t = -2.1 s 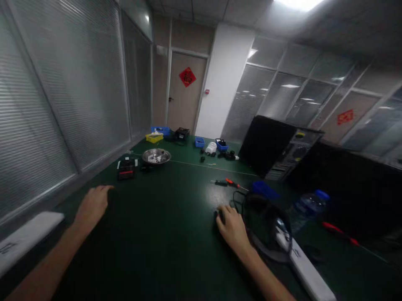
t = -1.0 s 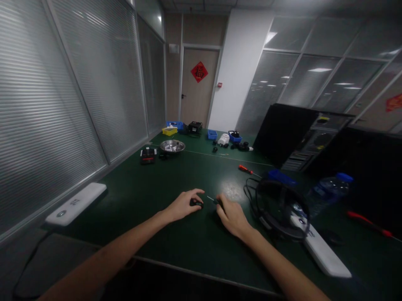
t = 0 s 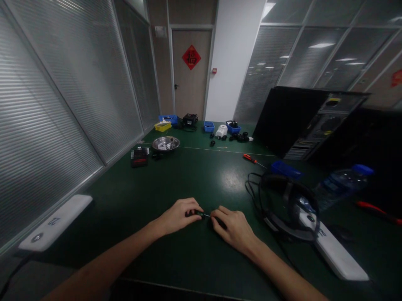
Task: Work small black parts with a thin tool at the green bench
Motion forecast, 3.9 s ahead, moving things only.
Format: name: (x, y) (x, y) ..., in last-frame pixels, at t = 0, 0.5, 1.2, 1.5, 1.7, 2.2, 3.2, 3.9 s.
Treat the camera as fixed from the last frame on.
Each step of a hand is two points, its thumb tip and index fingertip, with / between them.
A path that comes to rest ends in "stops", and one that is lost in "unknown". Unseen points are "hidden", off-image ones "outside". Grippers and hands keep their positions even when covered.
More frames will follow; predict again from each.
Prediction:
small black plastic part: (195, 213) (195, 216) (195, 215) (198, 223) (198, 223) (193, 218) (193, 214) (134, 180)
thin dark-handled screwdriver: (214, 218) (213, 219) (214, 223) (213, 224) (213, 224) (214, 225) (216, 230) (218, 231)
left hand: (203, 219)/(206, 215) (204, 221)/(208, 216) (205, 220)/(205, 220) (203, 211)/(207, 211) (198, 211)/(207, 205) (202, 226)/(202, 220) (196, 220)/(200, 218) (137, 182)/(140, 178)
right hand: (215, 220)/(212, 220) (214, 220)/(211, 222) (213, 223)/(211, 223) (214, 225)/(212, 225) (214, 226)/(212, 227) (215, 228)/(213, 229) stops

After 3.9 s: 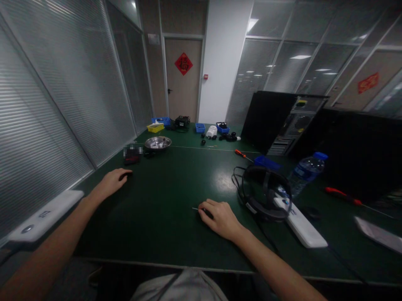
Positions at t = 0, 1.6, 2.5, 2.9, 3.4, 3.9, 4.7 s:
small black plastic part: (126, 175) hidden (184, 203) (187, 205) (185, 204) (186, 206) (189, 203)

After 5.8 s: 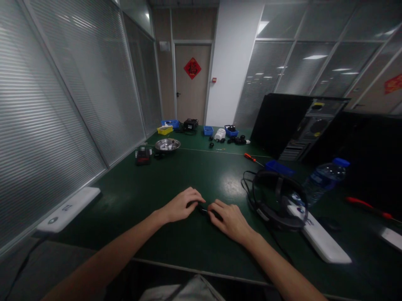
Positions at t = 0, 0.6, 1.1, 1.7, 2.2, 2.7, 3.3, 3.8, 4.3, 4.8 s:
small black plastic part: (200, 207) (197, 205) (160, 178) (117, 172) (117, 173) (118, 173) (118, 174) (191, 202) (197, 206) (196, 206)
left hand: (200, 204)/(207, 203) (201, 209)/(207, 204) (161, 182)/(165, 179) (119, 173)/(121, 171) (119, 173)/(122, 172) (118, 174)/(120, 173) (119, 175)/(120, 175) (195, 207)/(195, 205) (204, 211)/(206, 208) (203, 210)/(205, 208)

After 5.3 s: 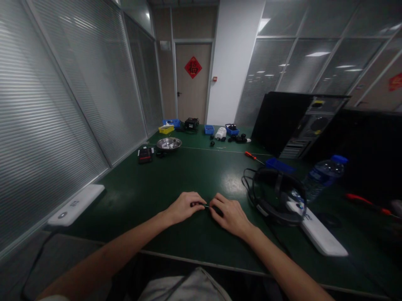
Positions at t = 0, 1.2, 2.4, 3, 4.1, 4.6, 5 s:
small black plastic part: (198, 204) (199, 204) (120, 170) (122, 171) (123, 171) (124, 171) (126, 170)
left hand: (205, 208)/(208, 206) (206, 209)/(208, 206) (122, 171)/(124, 169) (122, 171)/(125, 170) (120, 174)/(125, 170) (121, 173)/(125, 171) (125, 172)/(127, 171)
right hand: (212, 209)/(211, 209) (215, 204)/(214, 205) (215, 204)/(214, 205) (214, 204)/(214, 205) (214, 205)/(214, 207) (215, 204)/(214, 207) (221, 207)/(220, 210)

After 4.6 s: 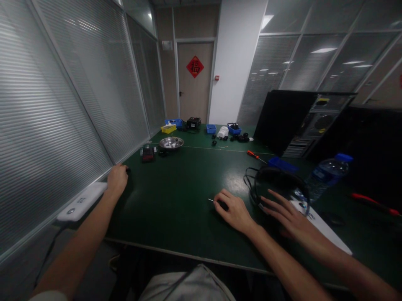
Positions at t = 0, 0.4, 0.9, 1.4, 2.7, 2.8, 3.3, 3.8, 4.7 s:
small black plastic part: (128, 170) (130, 169) (190, 192) (200, 199) (204, 202) (203, 200) (200, 200) (185, 184) (128, 169)
left hand: (125, 172)/(129, 170) (129, 171)/(130, 170) (191, 195)/(194, 194) (206, 203)/(208, 201) (204, 194)/(207, 195) (204, 196)/(208, 197) (206, 206)/(207, 203) (183, 188)/(189, 184) (129, 170)/(132, 169)

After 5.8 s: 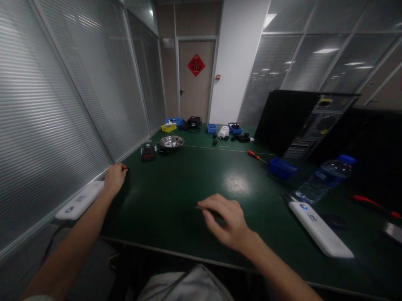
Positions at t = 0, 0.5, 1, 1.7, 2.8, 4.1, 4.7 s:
small black plastic part: (126, 169) (195, 195) (198, 199) (199, 199) (201, 200) (124, 168) (126, 168)
thin dark-handled screwdriver: (206, 210) (217, 201) stops
left hand: (127, 169)/(127, 170) (201, 201)/(200, 200) (203, 202)/(205, 200) (204, 203)/(208, 202) (204, 204)/(207, 200) (126, 168)/(128, 166) (126, 170)/(128, 169)
right hand: (206, 215)/(198, 208) (214, 201)/(212, 202) stops

